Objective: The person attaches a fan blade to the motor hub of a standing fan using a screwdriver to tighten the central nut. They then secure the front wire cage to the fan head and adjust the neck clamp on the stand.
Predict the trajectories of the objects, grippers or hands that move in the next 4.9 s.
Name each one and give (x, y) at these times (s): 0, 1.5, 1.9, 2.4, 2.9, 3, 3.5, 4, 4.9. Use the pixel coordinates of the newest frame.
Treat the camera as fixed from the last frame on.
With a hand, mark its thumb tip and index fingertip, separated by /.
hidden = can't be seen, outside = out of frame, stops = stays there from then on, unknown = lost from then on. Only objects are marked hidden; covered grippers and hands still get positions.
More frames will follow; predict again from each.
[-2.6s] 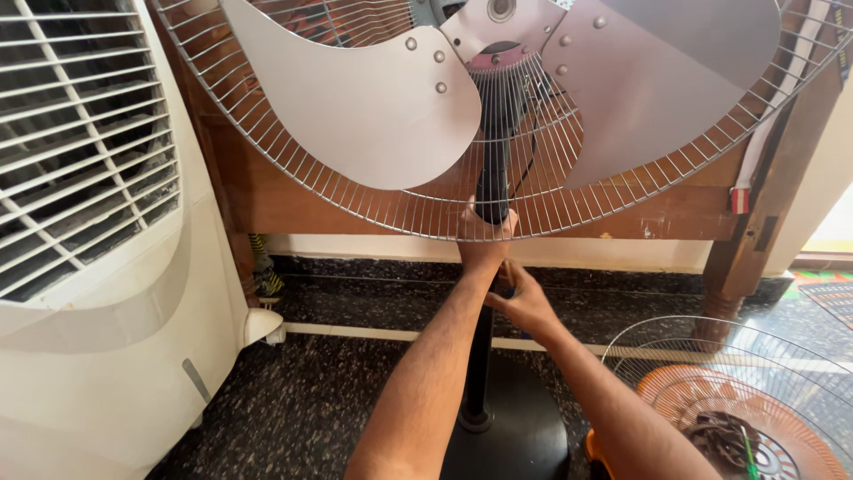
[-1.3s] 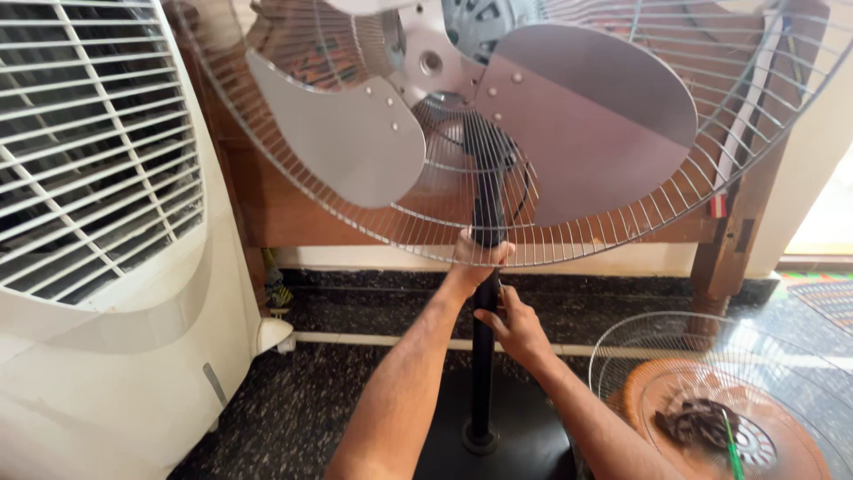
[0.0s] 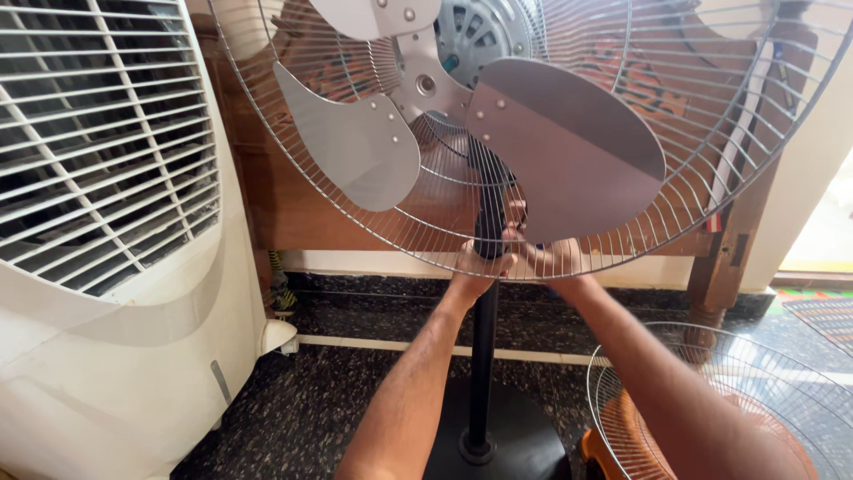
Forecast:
black standing fan: (485, 160) (483, 175) (476, 178) (471, 173) (479, 168) (482, 169) (487, 174) (477, 166) (477, 164)
left hand: (516, 255)/(510, 255) (507, 269)/(497, 258) (501, 276)/(489, 262) (495, 289)/(491, 289) (503, 298)/(498, 289) (501, 302)/(498, 293) (503, 290)/(477, 273) (503, 268)/(492, 255) (500, 290)/(496, 272)
right hand: (506, 246)/(512, 218) (465, 249)/(486, 251) (464, 263)/(487, 245) (461, 279)/(490, 240) (465, 286)/(466, 259) (465, 279)/(485, 256) (465, 274)/(481, 263) (465, 252)/(485, 237) (452, 268)/(487, 252)

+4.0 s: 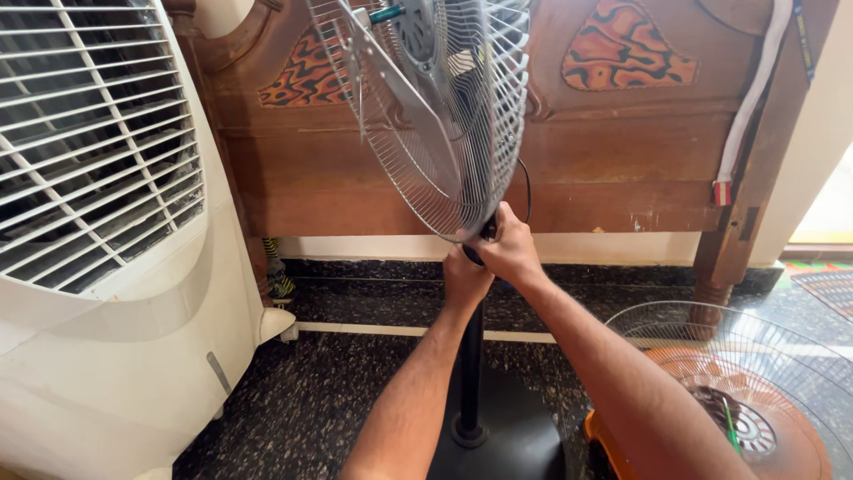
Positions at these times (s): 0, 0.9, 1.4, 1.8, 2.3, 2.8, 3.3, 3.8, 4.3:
black standing fan: (472, 140) (471, 137) (473, 136) (474, 132) (482, 128) (475, 123) (471, 131) (478, 130) (484, 122)
blue-handled screwdriver: hidden (490, 211) (493, 218) (494, 219) (535, 212) (479, 53) (438, 21) (452, 35) hidden
black power cord: (528, 187) (528, 187) (528, 187) (528, 187) (528, 187) (528, 187) (528, 187) (520, 209) (525, 194)
left hand: (501, 247)/(490, 233) (498, 270)/(494, 251) (501, 287)/(502, 261) (504, 286)/(500, 258) (505, 243)/(479, 205) (501, 229)/(481, 219) (496, 227)/(482, 222) (497, 230)/(483, 218) (499, 230)/(490, 221)
right hand: (461, 232)/(482, 215) (448, 248)/(484, 231) (453, 259)/(488, 239) (463, 256)/(489, 239) (539, 249)/(533, 223) (453, 120)/(487, 66) (438, 63)/(442, 55) (432, 84)/(500, 88) outside

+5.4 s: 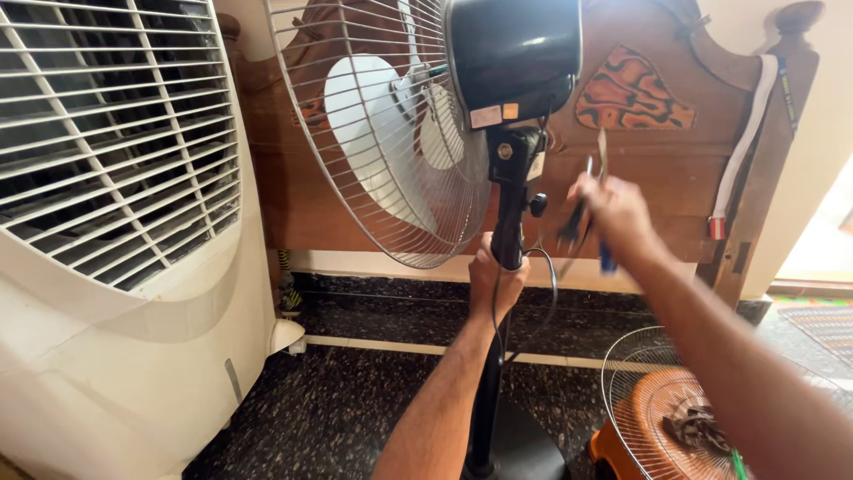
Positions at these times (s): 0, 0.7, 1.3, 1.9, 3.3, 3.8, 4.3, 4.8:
blue-handled screwdriver: (604, 207) (565, 348) (546, 366) (549, 280) (469, 273) hidden hidden hidden
black power cord: (546, 273) (519, 307) (452, 279) (533, 300) (483, 285) (513, 364) stops
left hand: (522, 256)/(506, 243) (528, 275)/(506, 249) (452, 287)/(449, 288) (530, 303)/(504, 269) (512, 289)/(478, 272) (523, 279)/(503, 260) stops
right hand: (582, 177)/(573, 195) (550, 356)/(546, 364) (539, 376)/(552, 384) (527, 290)/(524, 281) (505, 245)/(518, 223) (519, 215)/(539, 197) (535, 214)/(540, 199) (536, 217)/(546, 200)

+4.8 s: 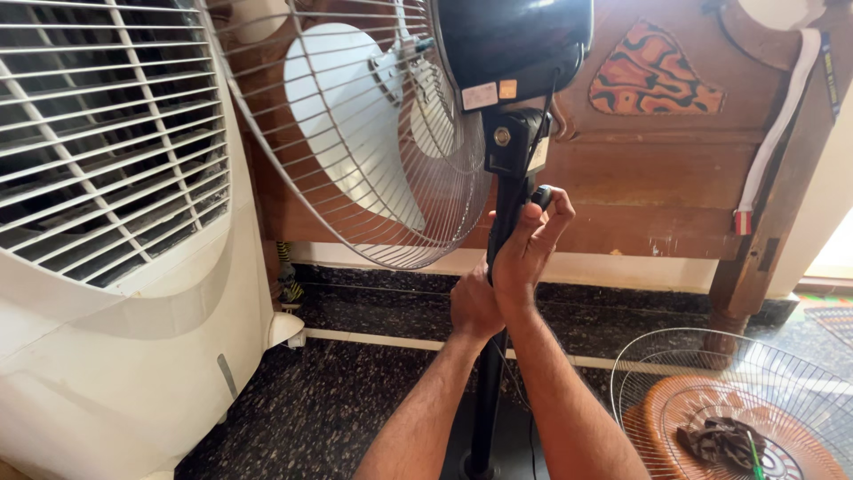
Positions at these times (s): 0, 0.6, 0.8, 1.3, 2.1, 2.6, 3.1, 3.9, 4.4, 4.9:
black standing fan: (513, 147) (511, 149) (511, 151) (507, 153) (489, 149) (503, 154) stops
blue-handled screwdriver: hidden hidden hidden hidden hidden hidden (446, 264) (474, 275) (516, 266) (507, 251)
left hand: (522, 280)/(500, 251) (518, 282)/(496, 258) (515, 309)/(483, 285) (512, 312)/(491, 293) (503, 315)/(489, 295) (512, 334)/(500, 302) (484, 290)/(461, 278) (456, 219)/(450, 203) (514, 287)/(515, 229) (506, 249)/(508, 226)
right hand: (533, 208)/(545, 190) (530, 205)/(535, 183) (516, 204)/(519, 196) (477, 219)/(490, 221) (458, 215)/(475, 217) (475, 231)/(493, 222) (490, 244)/(506, 220) (514, 315)/(502, 287) (522, 275)/(519, 251) (538, 222)/(538, 203)

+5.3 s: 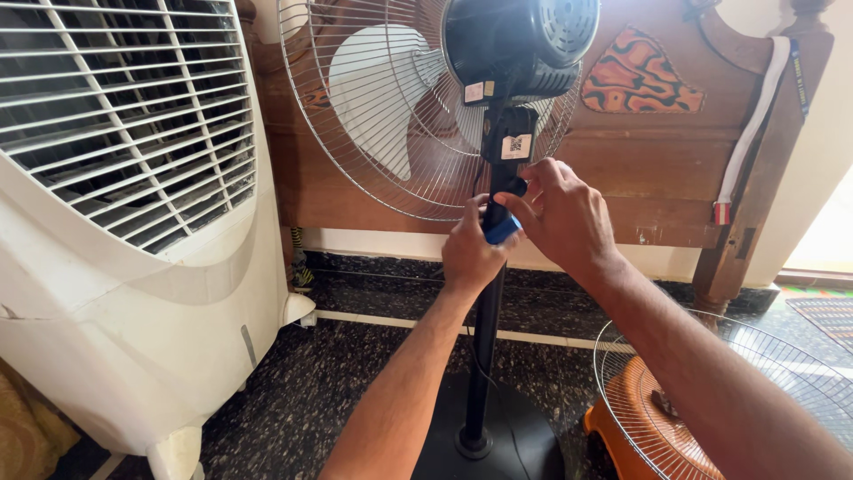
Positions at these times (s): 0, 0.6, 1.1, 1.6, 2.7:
blue-handled screwdriver: (498, 232) (498, 240) (488, 262) (476, 234) (501, 235)
left hand: (525, 232)/(489, 198) (516, 241)/(496, 217) (523, 262)/(504, 263) (487, 218)/(494, 215) (520, 239)/(500, 212)
right hand: (499, 198)/(530, 174) (494, 198)/(524, 183) (500, 200)/(528, 193) (503, 203)/(522, 187) (496, 200)/(522, 178)

